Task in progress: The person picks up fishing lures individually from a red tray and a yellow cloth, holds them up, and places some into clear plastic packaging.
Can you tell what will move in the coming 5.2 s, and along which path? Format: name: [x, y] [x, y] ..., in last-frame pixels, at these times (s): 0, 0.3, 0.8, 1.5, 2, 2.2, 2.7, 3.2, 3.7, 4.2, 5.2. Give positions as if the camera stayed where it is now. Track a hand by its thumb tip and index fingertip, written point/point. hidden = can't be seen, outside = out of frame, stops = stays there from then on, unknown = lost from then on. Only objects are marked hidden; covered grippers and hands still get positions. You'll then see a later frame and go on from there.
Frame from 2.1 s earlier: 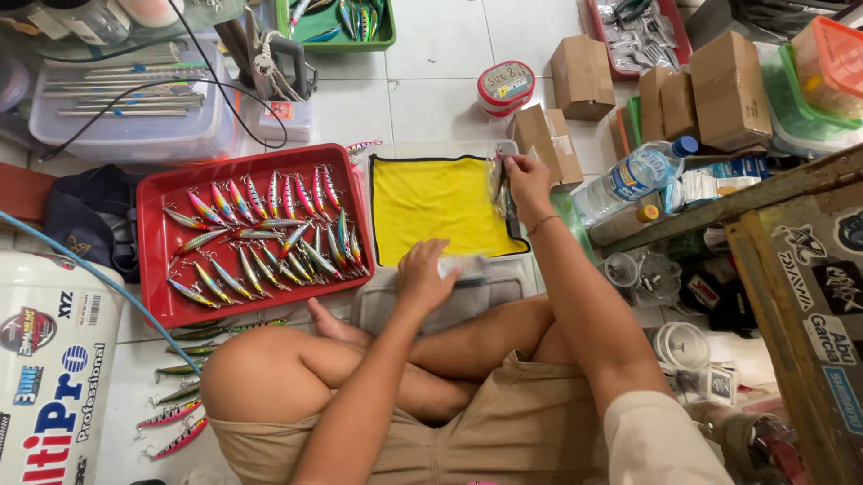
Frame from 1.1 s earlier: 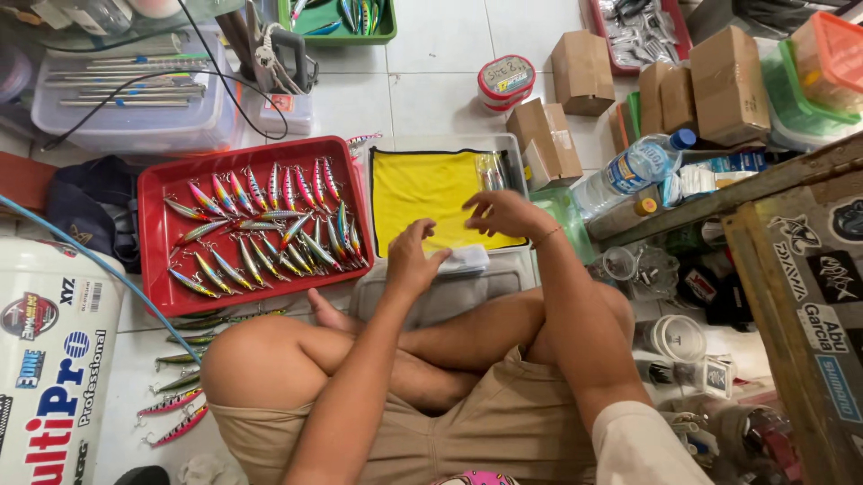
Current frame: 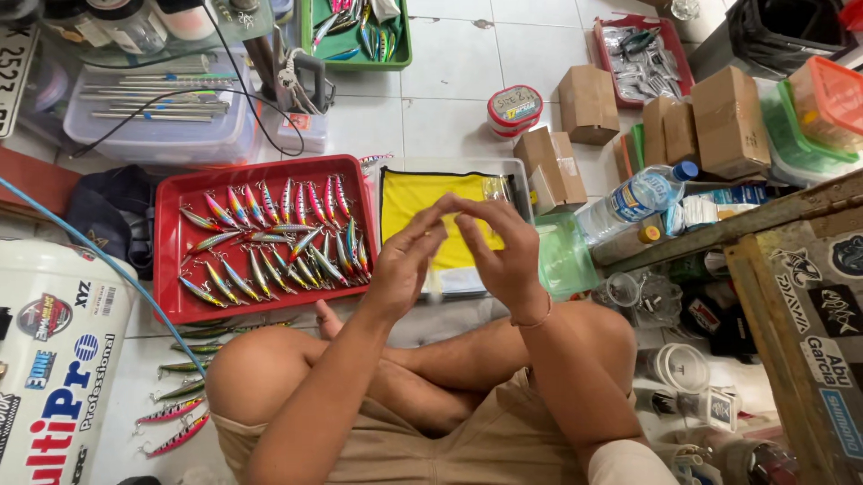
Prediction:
clear plastic sleeve: [449, 236] [452, 235] [454, 242] [446, 242] [445, 242] [450, 251] [448, 262] [450, 268] [452, 249] [403, 222] [315, 179]
left hand: [437, 231]/[442, 193] [439, 229]/[450, 204] [448, 237]/[460, 208] [431, 226]/[436, 214] [436, 230]/[440, 223] [432, 229]/[455, 206] [443, 238]/[466, 216] [455, 258]/[474, 270] [447, 244]/[464, 245] [393, 224]/[399, 208] [307, 202]/[324, 182]
right hand: [461, 217]/[452, 199] [459, 212]/[457, 195] [456, 215]/[452, 207] [456, 229]/[458, 219] [458, 226]/[459, 220] [463, 215]/[470, 197] [448, 230]/[457, 217] [457, 274]/[464, 271] [457, 253]/[460, 249] [409, 220]/[416, 214] [356, 234]/[344, 236]

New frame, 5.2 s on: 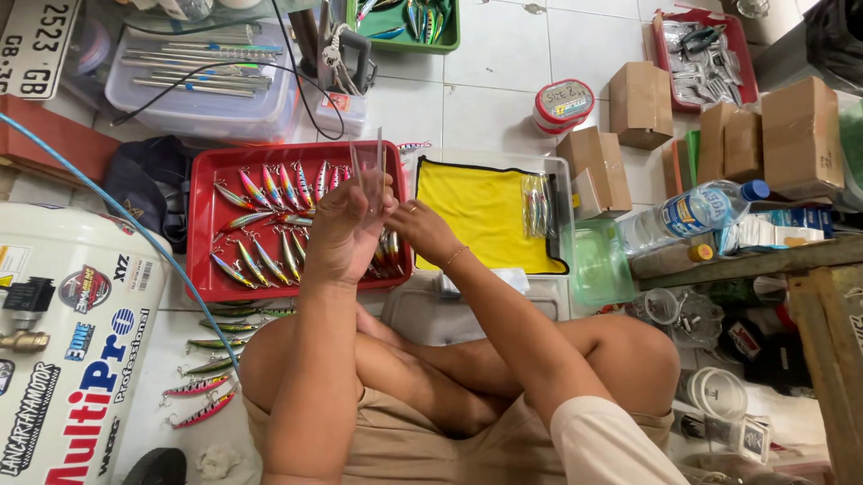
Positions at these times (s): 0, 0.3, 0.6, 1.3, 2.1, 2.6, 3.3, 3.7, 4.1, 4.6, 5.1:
silver and green lure with pink throat: hidden hidden hidden [402, 229] [586, 134] [650, 162] [617, 193] [593, 205] [591, 210] [586, 216] [574, 213]
clear plastic sleeve: [367, 168] [369, 165] [374, 164] [367, 160] [449, 189] [492, 215] [508, 231] [508, 243] [506, 246] [506, 250] [508, 255]
left hand: [357, 192]/[375, 171] [360, 191]/[377, 170] [360, 189]/[378, 166] [357, 183]/[374, 164] [437, 204]/[442, 191] [476, 229]/[487, 217] [484, 242]/[498, 233] [489, 250]/[505, 242] [488, 253]/[505, 243] [493, 254]/[508, 244] [494, 272]/[511, 251]
right hand: [393, 224]/[381, 224] [397, 224]/[396, 222] [391, 242]/[385, 241] [403, 233]/[399, 229] [610, 128]/[613, 106] [674, 145]/[689, 124] [666, 187]/[669, 147] [635, 204]/[633, 163] [632, 207]/[630, 167] [621, 214]/[626, 178] [594, 204]/[604, 173]

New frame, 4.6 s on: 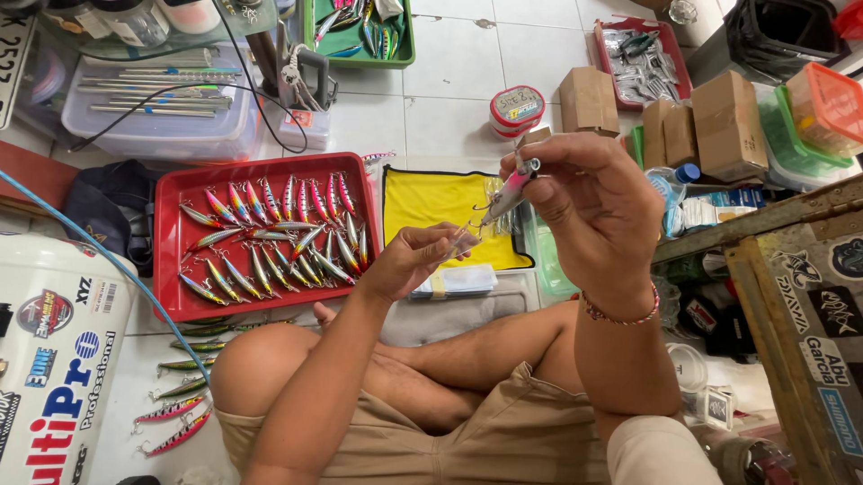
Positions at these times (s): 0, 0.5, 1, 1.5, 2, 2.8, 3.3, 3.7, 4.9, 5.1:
silver and green lure with pink throat: [510, 193] [504, 194] [513, 190] [510, 189] [511, 190] [510, 185] [502, 183] [500, 185] [487, 198] [489, 198]
clear plastic sleeve: [461, 241] [461, 245] [463, 229] [467, 220] [470, 217] [468, 208] [468, 204] [467, 209] [461, 231] [461, 231]
left hand: [448, 246]/[463, 236] [450, 262]/[464, 241] [441, 236]/[467, 229] [443, 230]/[468, 222] [439, 228]/[464, 219] [437, 220]/[462, 217] [436, 219]/[460, 216] [439, 223]/[461, 214] [438, 225]/[467, 223] [437, 219]/[472, 218]
right hand: [533, 186]/[535, 154] [516, 182]/[521, 154] [537, 170]/[537, 145] [538, 168]/[541, 143] [539, 170]/[539, 145] [542, 169]/[541, 142] [529, 164]/[528, 141] [524, 163]/[525, 140] [502, 166]/[503, 152] [513, 165]/[513, 152]

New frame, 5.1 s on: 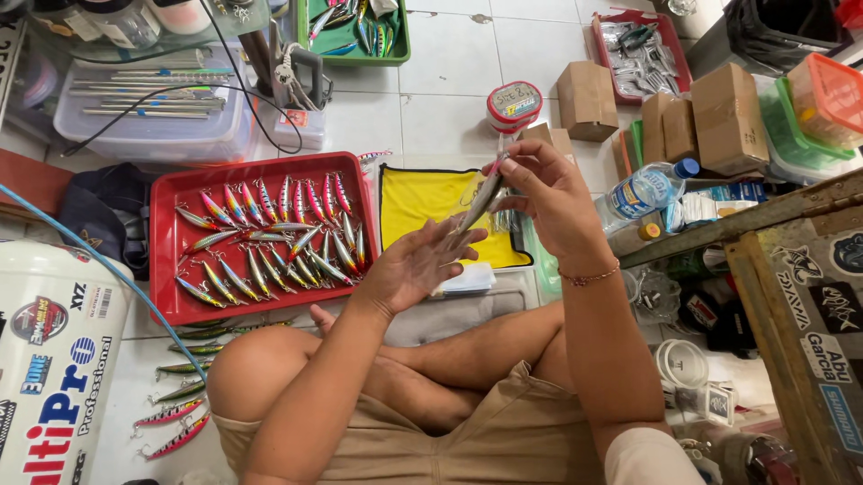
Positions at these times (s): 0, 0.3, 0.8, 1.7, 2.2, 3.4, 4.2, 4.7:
silver and green lure with pink throat: [483, 198] [495, 177] [458, 197] [422, 224] [412, 233] [402, 231] stops
clear plastic sleeve: [456, 232] [464, 183] [421, 186] [398, 217] [390, 223] [402, 228] [406, 226] [409, 227]
left hand: [431, 220]/[467, 218] [421, 242]/[395, 162] [372, 210]/[315, 155] [346, 211]/[334, 162] [339, 211]/[330, 159] [341, 204]/[343, 159] [338, 202]/[361, 160] [347, 202]/[369, 161]
right hand: [507, 164]/[507, 150] [539, 156]/[541, 153] [506, 193]/[509, 174] [471, 234]/[478, 223] [460, 262]/[472, 249] [447, 259]/[438, 231] [446, 255]/[441, 234] [456, 258]/[455, 240]

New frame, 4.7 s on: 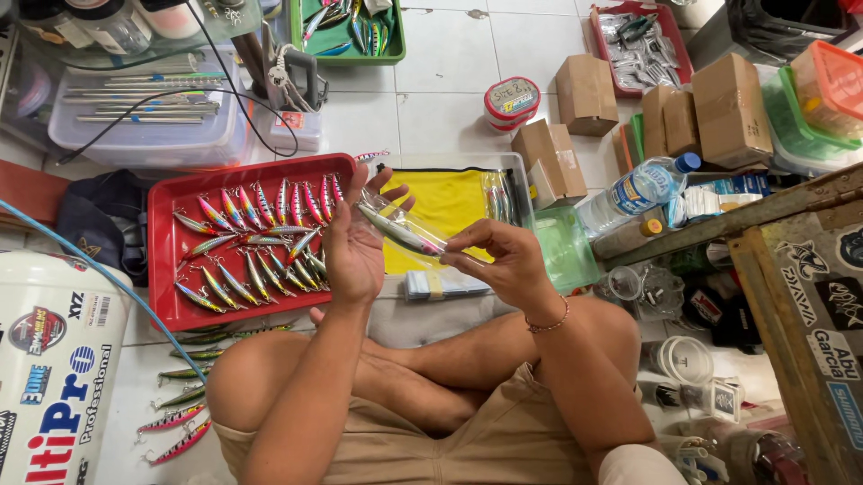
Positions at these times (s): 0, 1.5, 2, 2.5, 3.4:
silver and green lure with pink throat: [401, 232] [457, 219] [452, 215] [460, 200] [506, 197]
clear plastic sleeve: [405, 230] [454, 203] [450, 200] [457, 193] [507, 191]
left hand: [341, 207]/[362, 164] [448, 229]/[454, 212] [448, 227]/[450, 206] [455, 230]/[435, 198] [451, 302]/[451, 272]
right hand: [453, 260]/[452, 243] [468, 198]/[461, 189] [467, 207]/[459, 197] [473, 195]/[466, 191] [510, 214]/[509, 210]

